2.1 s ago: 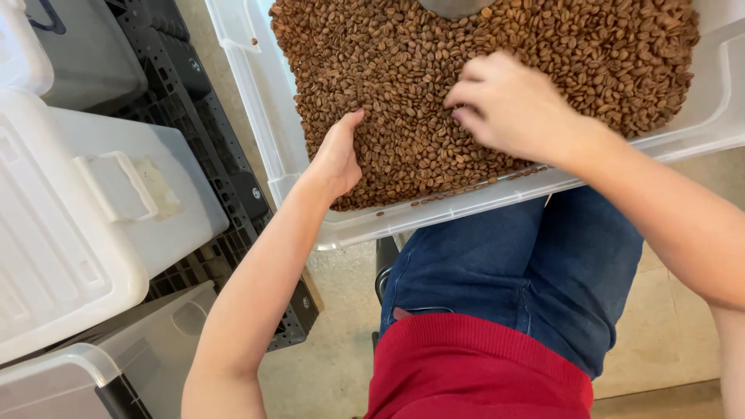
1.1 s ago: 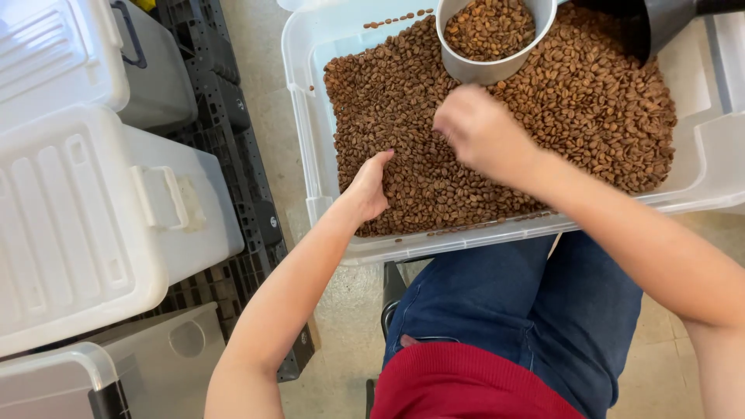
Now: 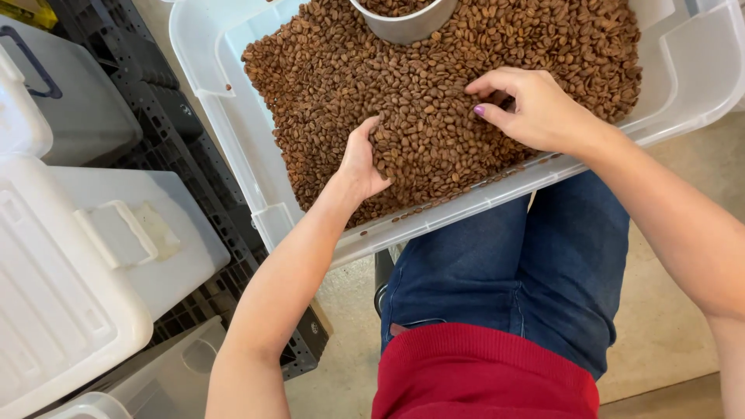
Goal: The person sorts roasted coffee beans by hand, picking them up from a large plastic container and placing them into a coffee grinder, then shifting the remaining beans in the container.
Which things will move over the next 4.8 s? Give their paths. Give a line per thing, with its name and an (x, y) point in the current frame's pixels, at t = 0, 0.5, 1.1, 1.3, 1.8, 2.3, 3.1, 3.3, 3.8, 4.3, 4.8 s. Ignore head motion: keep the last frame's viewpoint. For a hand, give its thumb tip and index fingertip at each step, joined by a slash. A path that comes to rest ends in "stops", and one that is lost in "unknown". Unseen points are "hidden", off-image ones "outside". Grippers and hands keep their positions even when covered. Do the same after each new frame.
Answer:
right hand: (484, 109)/(472, 91) (487, 105)/(475, 95) (486, 106)/(476, 94) (487, 106)/(475, 95) (488, 106)/(476, 95) (488, 107)/(476, 96) (488, 104)/(476, 93) (445, 148)/(441, 145) (419, 167)/(422, 167) (448, 125)/(431, 138) (422, 180)/(414, 180)

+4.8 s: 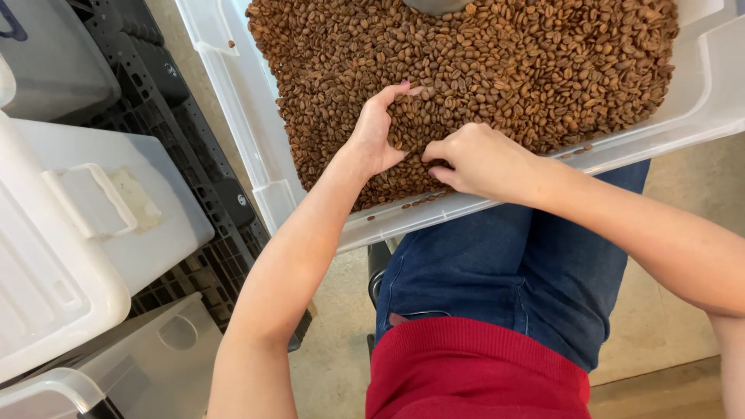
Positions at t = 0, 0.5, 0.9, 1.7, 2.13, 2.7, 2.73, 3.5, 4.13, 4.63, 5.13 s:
roasted coffee bean: hidden hidden hidden hidden (400, 129) (410, 113) (411, 113) hidden hidden hidden hidden
left hand: (406, 84)/(430, 88) (404, 83)/(430, 87) (401, 84)/(419, 88) (366, 78)/(387, 73) (368, 81)/(387, 73) (354, 79)/(376, 67) (353, 78)/(373, 66) (334, 39)/(323, 50) (355, 65)/(378, 74) (359, 66)/(383, 76) (365, 69)/(391, 77)
right hand: (440, 166)/(430, 165) (431, 160)/(429, 162) (462, 21)/(458, 45) (420, 157)/(405, 152) (407, 132)/(398, 132) (421, 111)/(403, 115) (422, 112)/(403, 115) (412, 136)/(400, 145) (551, 13)/outside (545, 4)/outside outside

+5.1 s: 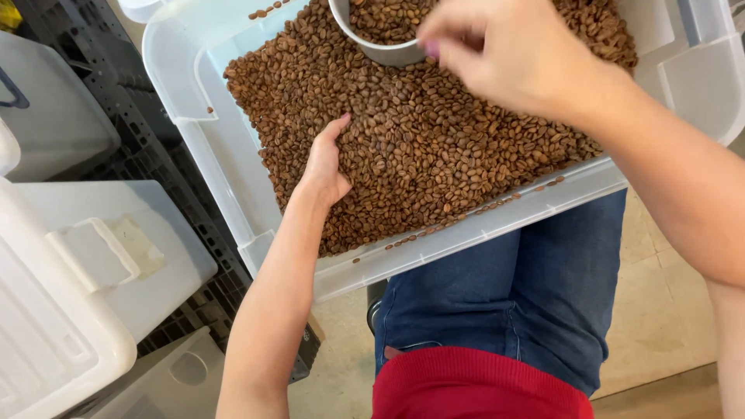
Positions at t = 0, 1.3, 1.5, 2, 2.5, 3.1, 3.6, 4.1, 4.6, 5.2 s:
handful of roasted coffee beans: (368, 149) (377, 153) (379, 149) (378, 154) (388, 151) (391, 153) (385, 152) stops
left hand: (345, 119)/(370, 122) (352, 122)/(379, 126) (356, 121)/(384, 123) (357, 120)/(384, 121) (366, 121)/(390, 127) (366, 122)/(395, 122) (362, 127)/(388, 121) (364, 128)/(388, 116) (365, 129)/(387, 117) (367, 128)/(398, 114)

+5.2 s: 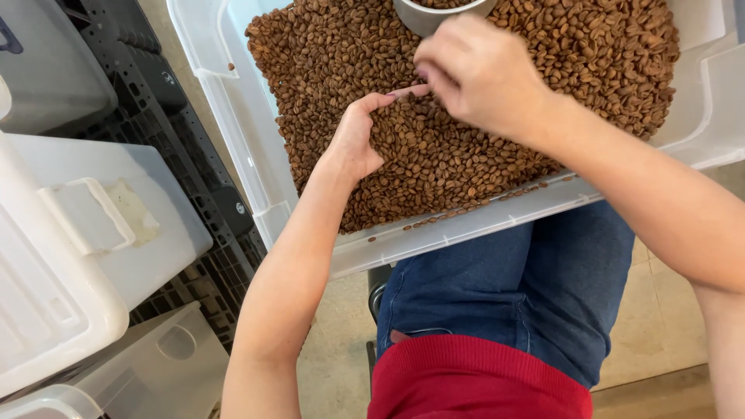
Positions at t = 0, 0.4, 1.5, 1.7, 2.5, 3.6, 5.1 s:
left hand: (390, 101)/(423, 88) (388, 99)/(428, 90) (326, 91)/(343, 77) (337, 104)/(342, 91) (350, 95)/(369, 106) (359, 97)/(379, 107) (356, 96)/(377, 106)
right hand: (429, 60)/(427, 60) (457, 28)/(440, 14) (515, 166)/(486, 173) (501, 195)/(472, 188) (505, 62)/(497, 63) (479, 20)/(463, 23) (442, 81)/(435, 86)

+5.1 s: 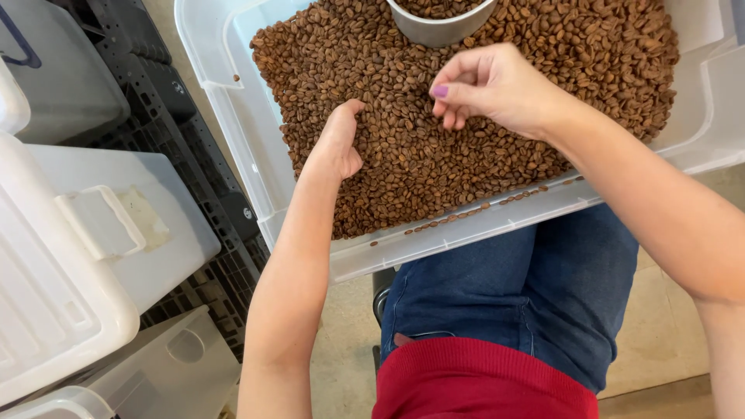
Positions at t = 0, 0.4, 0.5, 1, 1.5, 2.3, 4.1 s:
right hand: (441, 89)/(435, 94) (428, 72)/(412, 71) (421, 84)/(407, 74) (413, 93)/(404, 86) (441, 12)/outside (388, 90)/(388, 89) (445, 30)/(419, 12)

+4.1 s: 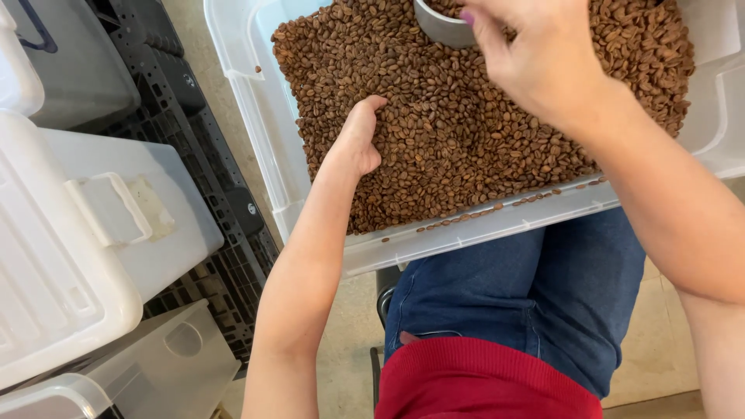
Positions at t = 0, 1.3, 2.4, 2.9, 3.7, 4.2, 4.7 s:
roasted coffee bean: hidden hidden (459, 113) (461, 107) (473, 82) (483, 69) hidden
left hand: (379, 99)/(399, 108) (392, 102)/(412, 111) stops
right hand: (473, 25)/(449, 5) outside/(515, 7) (469, 114)/(462, 108) (472, 113)/(461, 102) (479, 81)/(468, 97) (489, 68)/(485, 74) (478, 59)/(461, 54)

